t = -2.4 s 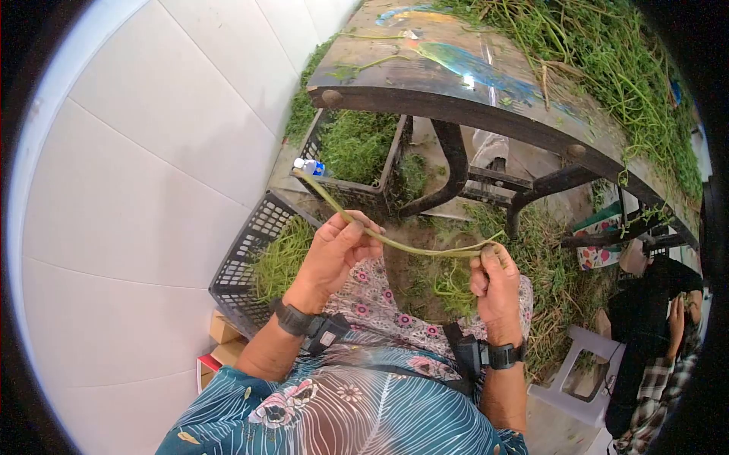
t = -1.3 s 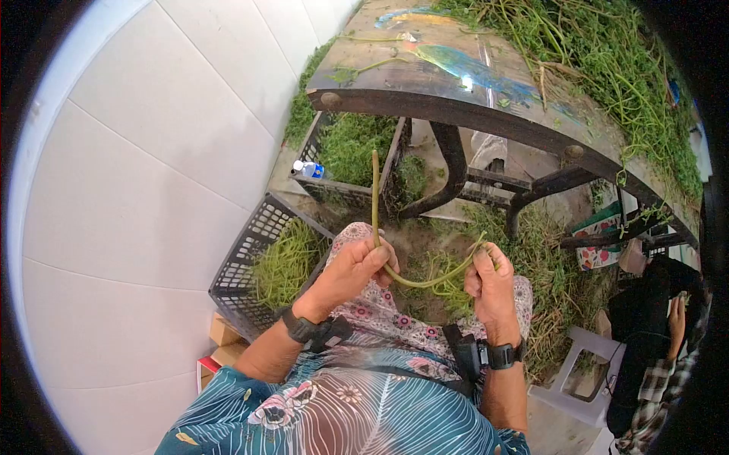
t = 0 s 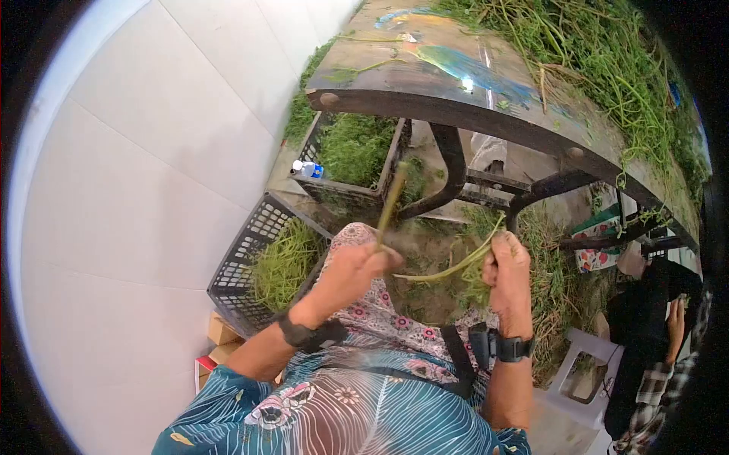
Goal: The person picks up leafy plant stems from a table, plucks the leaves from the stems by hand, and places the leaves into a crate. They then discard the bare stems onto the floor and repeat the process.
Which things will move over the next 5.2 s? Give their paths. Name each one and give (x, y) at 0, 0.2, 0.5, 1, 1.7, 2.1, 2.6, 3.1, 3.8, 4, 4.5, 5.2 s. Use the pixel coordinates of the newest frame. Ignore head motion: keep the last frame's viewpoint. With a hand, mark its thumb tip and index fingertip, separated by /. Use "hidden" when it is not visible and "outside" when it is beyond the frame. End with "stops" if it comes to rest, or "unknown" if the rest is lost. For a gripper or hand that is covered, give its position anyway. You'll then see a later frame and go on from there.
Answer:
thick bare green stem: (408, 276) (444, 266) (297, 229) hidden hidden hidden hidden hidden hidden hidden hidden hidden
branching leafy green sprig: (473, 284) (455, 288) (459, 285) (430, 250) (402, 222) (459, 261) (441, 257) (434, 262) (424, 278) (423, 271) (428, 272) (433, 265)
left hand: (387, 256)/(393, 262) (414, 290)/(414, 297) (292, 261)/(295, 271) (419, 296)/(427, 290) (403, 263)/(413, 262) (428, 282)/(434, 279) (426, 273)/(434, 265) (424, 275)/(432, 269) (419, 292)/(420, 264) (418, 290)/(422, 268) (417, 281)/(417, 280) (407, 282)/(410, 279)
right hand: (496, 233)/(489, 239) (479, 236)/(473, 235) (513, 240)/(507, 237) (518, 208)/(502, 210) (438, 292)/(432, 288) (456, 269)/(446, 270) (455, 266)/(454, 260) (450, 275)/(454, 266) (441, 294)/(439, 276) (438, 292)/(437, 277) (471, 263)/(475, 255) (497, 268)/(493, 260)

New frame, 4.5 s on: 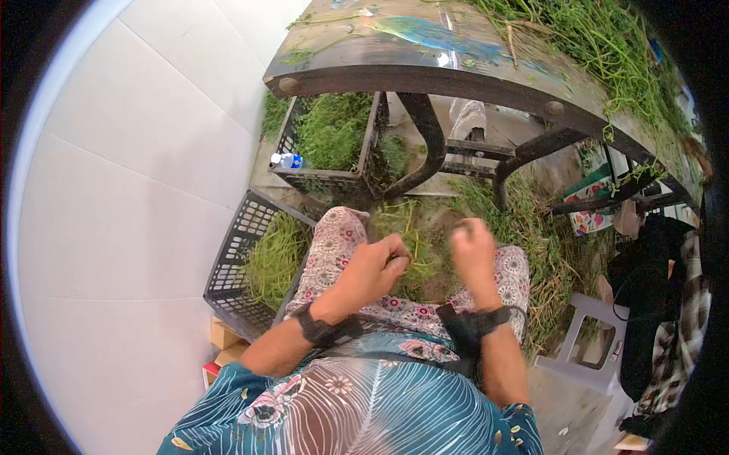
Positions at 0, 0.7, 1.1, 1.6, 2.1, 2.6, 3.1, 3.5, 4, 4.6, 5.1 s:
branching leafy green sprig: (412, 248) (415, 240) (414, 250) (414, 260) (375, 267) (383, 280) (395, 279) (395, 282) (398, 287) stops
left hand: (402, 259)/(401, 257) (390, 261)/(392, 257) (389, 271)/(394, 265) (371, 274)/(377, 269) (327, 285)/(335, 279) (340, 309)/(347, 303) (362, 324)/(372, 315) (351, 317)/(362, 308) (357, 318)/(365, 315) (354, 308)/(363, 301) (364, 313)/(372, 303)
right hand: (458, 235)/(462, 226) (485, 237)/(480, 229) (436, 253)/(435, 239) (452, 259)/(449, 249) (444, 268)/(443, 262) (509, 222)/(500, 217) (419, 269)/(414, 238) (441, 258)/(437, 245) (456, 255)/(451, 249) (453, 258)/(444, 247) (425, 281)/(424, 267)

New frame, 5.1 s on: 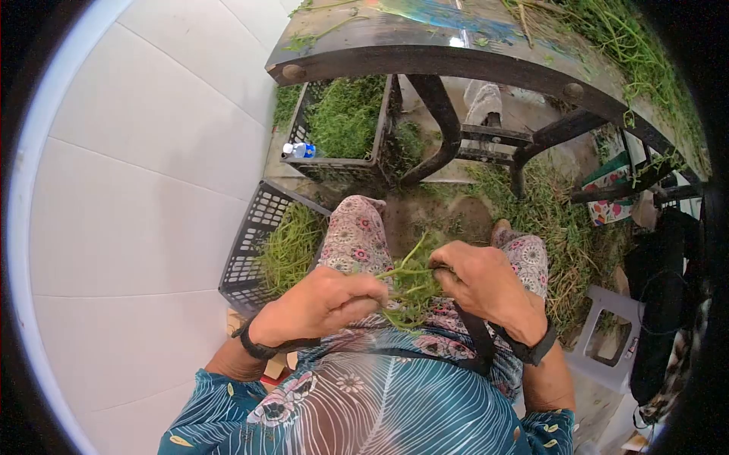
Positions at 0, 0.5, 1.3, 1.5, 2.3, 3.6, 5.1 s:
branching leafy green sprig: (410, 284) (415, 276) (404, 243) (382, 229) (401, 259) (409, 256) (414, 273)
handful of plucked green leaves: hidden hidden (491, 227) (501, 217) (445, 238) hidden hidden
left hand: (375, 310)/(384, 300) (367, 303)/(378, 292) (326, 243)/(339, 240) (320, 237)/(329, 245) (350, 272)/(358, 275) (344, 274)/(354, 276) (361, 282)/(365, 286)
right hand: (440, 275)/(440, 260) (453, 271)/(445, 251) (499, 237)/(494, 227) (512, 230)/(506, 220) (435, 238)/(434, 220) (451, 235)/(442, 221) (468, 258)/(465, 247)

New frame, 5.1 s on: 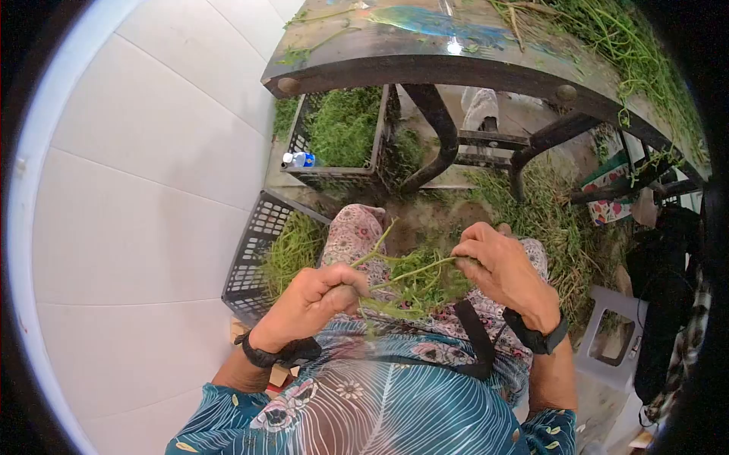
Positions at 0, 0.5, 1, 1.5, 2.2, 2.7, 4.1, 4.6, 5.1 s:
branching leafy green sprig: (410, 281) (396, 275) (407, 233) (424, 252) (404, 189) (417, 233) (407, 194) (402, 191) (397, 185)
handful of plucked green leaves: hidden (512, 246) (437, 293) (522, 218) (467, 276) (491, 244) hidden (484, 232) (429, 266)
left hand: (357, 291)/(361, 294) (333, 263)/(343, 270) (395, 240)/(401, 235) (400, 244)/(405, 246) (346, 202)/(353, 207) (379, 224)/(387, 222) (356, 200)/(368, 204) (343, 198)/(357, 201) (333, 198)/(339, 204)
right hand: (464, 265)/(461, 254) (517, 215)/(506, 217) (438, 259)/(441, 254) (533, 186)/(521, 187) (456, 243)/(447, 236) (486, 208)/(478, 189) (431, 224)/(436, 200) (484, 195)/(473, 194) (428, 236)/(429, 220)

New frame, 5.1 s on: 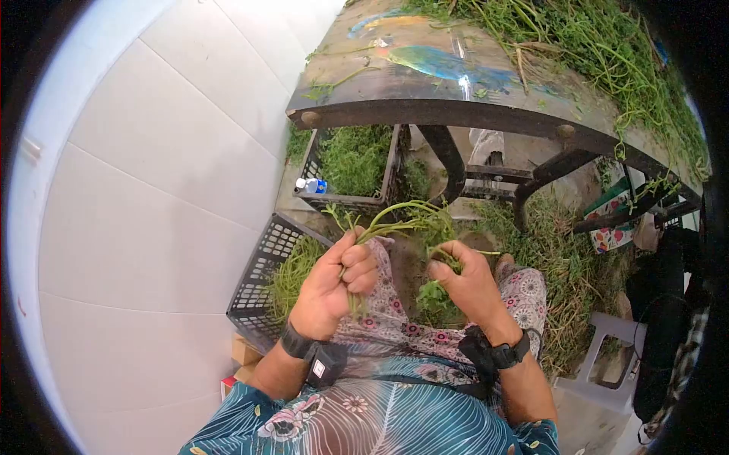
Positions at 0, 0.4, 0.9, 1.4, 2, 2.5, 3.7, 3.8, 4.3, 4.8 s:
branching leafy green sprig: (408, 220) (403, 237) (364, 269) (354, 299) (352, 299) (354, 301) (353, 301) (351, 303) (344, 303) (344, 303)
handful of plucked green leaves: (434, 293) (418, 275) (483, 283) (400, 314) (404, 319) (396, 316) (432, 296) (424, 301) (417, 314) (410, 327)
left hand: (349, 228)/(354, 235) (355, 237)/(371, 240) (324, 271)/(327, 273) (309, 303)/(311, 302) (306, 307)/(309, 306) (305, 301)/(306, 301) (300, 307)/(303, 307) (300, 308)/(302, 308) (292, 303)/(295, 302) (291, 300)/(292, 300)
right hand: (434, 266)/(435, 252) (422, 253)/(424, 233) (487, 257)/(483, 255) (393, 306)/(388, 291) (395, 301)/(394, 295) (388, 312)/(384, 296) (431, 274)/(430, 270) (421, 278)/(421, 272) (393, 320)/(388, 307) (404, 313)/(395, 305)

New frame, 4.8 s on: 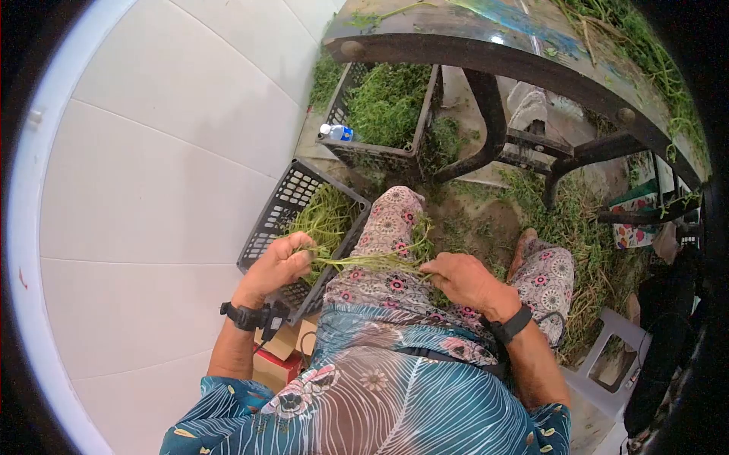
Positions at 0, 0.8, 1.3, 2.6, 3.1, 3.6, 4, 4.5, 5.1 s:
branching leafy green sprig: (371, 262) (371, 263) (372, 265) (372, 266) (366, 266) (372, 260) (362, 259) (355, 260) (365, 262)
handful of plucked green leaves: (440, 295) (437, 291) (451, 274) (446, 267) (429, 271) (440, 266) (472, 241) (457, 259) (437, 280)
left hand: (312, 254)/(313, 255) (311, 256)/(313, 255) (310, 255)/(313, 253) (310, 265)/(311, 266) (313, 267)/(315, 268) (317, 265)/(320, 265) (299, 256)/(303, 252) (297, 254)/(300, 251) (304, 253)/(305, 252)
right hand: (435, 279)/(426, 269) (432, 273)/(430, 265) (452, 254)/(446, 242) (442, 243)/(446, 238) (428, 255)/(425, 248) (441, 241)/(438, 237) (477, 219)/(473, 214) (413, 269)/(408, 256) (433, 267)/(427, 255)

